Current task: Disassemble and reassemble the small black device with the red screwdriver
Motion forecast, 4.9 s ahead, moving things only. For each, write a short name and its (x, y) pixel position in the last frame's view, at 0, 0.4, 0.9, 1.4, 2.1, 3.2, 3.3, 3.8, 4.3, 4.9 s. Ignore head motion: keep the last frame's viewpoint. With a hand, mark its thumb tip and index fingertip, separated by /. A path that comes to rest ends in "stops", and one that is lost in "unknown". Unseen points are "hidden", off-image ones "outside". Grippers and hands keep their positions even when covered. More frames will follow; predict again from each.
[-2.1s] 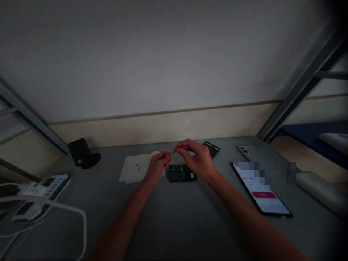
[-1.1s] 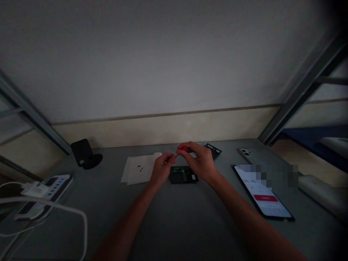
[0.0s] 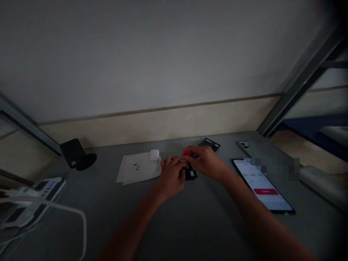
black device body with circuit board: (187, 173) (187, 172) (187, 173) (186, 172) (186, 172) (187, 172) (187, 172) (188, 171) (186, 180) (192, 170)
left hand: (183, 172)/(189, 170) (181, 172)/(188, 168) (181, 174)/(189, 168) (179, 169)/(185, 166) (179, 171)/(185, 171) (179, 170)/(184, 169) (179, 170)/(185, 170) (189, 166)/(188, 164) (186, 167)/(187, 163) (190, 164)/(190, 161)
right hand: (183, 157)/(185, 161) (183, 160)/(185, 163) (183, 162)/(184, 164) (185, 160)/(186, 162) (185, 159)/(186, 161) (185, 159)/(187, 161) (185, 158)/(187, 161) (185, 158)/(185, 157) (185, 160)/(182, 159) (192, 157)/(186, 159)

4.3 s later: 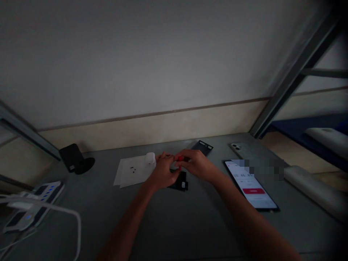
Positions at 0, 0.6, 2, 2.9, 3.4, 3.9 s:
black device body with circuit board: (179, 182) (185, 173) (184, 172) (178, 184) (180, 194) (182, 195)
dark device cover with label: (202, 148) (202, 148) (202, 148) (200, 150) (205, 166) (200, 172)
left hand: (179, 169)/(181, 166) (184, 167)/(184, 163) (182, 163)/(185, 163) (171, 202)/(176, 194) (174, 210)/(172, 188) (172, 211)/(169, 186)
right hand: (178, 163)/(175, 162) (185, 160)/(179, 162) (182, 160)/(181, 160) (210, 163)/(203, 161) (202, 154)/(195, 157) (203, 179)/(194, 169)

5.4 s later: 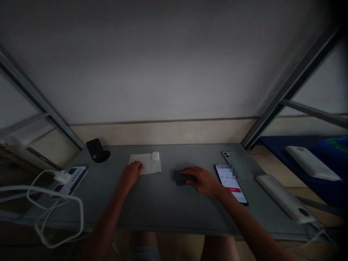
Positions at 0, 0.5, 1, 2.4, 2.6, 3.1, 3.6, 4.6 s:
red screwdriver: hidden (185, 158) (187, 145) (185, 149) (184, 150) (182, 153) (179, 155) (180, 155)
black device body with circuit board: (183, 179) (184, 170) stops
dark device cover with label: (183, 176) (184, 168) stops
left hand: (142, 167)/(143, 167) (157, 166)/(158, 170) (175, 154)/(175, 156) (180, 164)/(180, 167) (180, 165)/(180, 167) (179, 165)/(181, 168) (179, 170)/(181, 168) (179, 171)/(181, 167)
right hand: (187, 181)/(181, 173) (186, 161)/(182, 157) (188, 140)/(183, 137) (185, 150)/(184, 146) (183, 152)/(182, 148) (180, 155)/(178, 151) (177, 160)/(176, 156) (179, 159)/(176, 157)

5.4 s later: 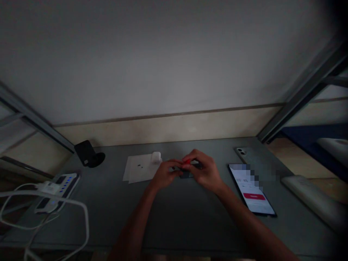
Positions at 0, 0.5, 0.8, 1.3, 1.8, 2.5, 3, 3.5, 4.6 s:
red screwdriver: (186, 162) (186, 157) (194, 150) (202, 149) (204, 148) (191, 152) (191, 152) (192, 152) (202, 150)
black device body with circuit board: (186, 173) (186, 170) (186, 167) (184, 166) (184, 166) (184, 166) (184, 166) (184, 166) (190, 166)
dark device cover with label: (186, 172) (186, 168) (186, 166) (184, 165) (184, 165) (184, 165) (184, 165) (184, 165) (190, 165)
left hand: (183, 173)/(186, 169) (180, 167)/(182, 160) (176, 162)/(176, 155) (135, 165)/(139, 161) (136, 167)/(138, 167) (171, 158)/(172, 164) (175, 161)/(175, 164) (176, 162)/(177, 165) (193, 162)/(193, 162)
right hand: (185, 164)/(183, 163) (186, 161)/(181, 156) (192, 153)/(192, 148) (204, 145)/(202, 140) (205, 145)/(204, 140) (193, 154)/(194, 150) (190, 155)/(192, 151) (191, 155)/(193, 150) (199, 151)/(199, 147)

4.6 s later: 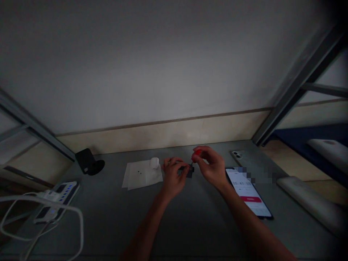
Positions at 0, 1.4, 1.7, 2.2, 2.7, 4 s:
right hand: (194, 156)/(194, 152) (191, 160)/(190, 156) (190, 159)/(189, 155) (190, 159)/(190, 157) (194, 158)/(189, 161) (188, 161)/(188, 158)

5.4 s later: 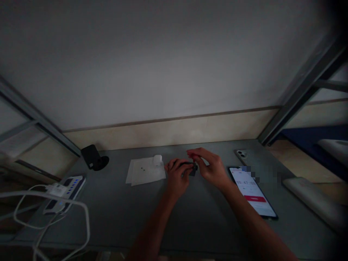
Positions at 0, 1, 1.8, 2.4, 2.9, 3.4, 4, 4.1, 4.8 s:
dark device cover with label: (191, 170) (191, 170) (191, 171) (191, 171) (185, 169) stops
left hand: (191, 168)/(194, 166) (191, 168)/(194, 166) (191, 169)/(193, 167) (191, 169)/(194, 167) (143, 168)/(147, 165) (144, 171)/(147, 170) (143, 168)/(145, 169) (147, 166)/(149, 168) (166, 167)/(169, 166)
right hand: (195, 157)/(188, 154) (196, 157)/(188, 154) (194, 159)/(194, 157) (195, 157)/(194, 158) (197, 154)/(195, 151) (198, 154)/(195, 152) (197, 155)/(195, 152) (197, 155)/(195, 152) (190, 167)/(186, 161)

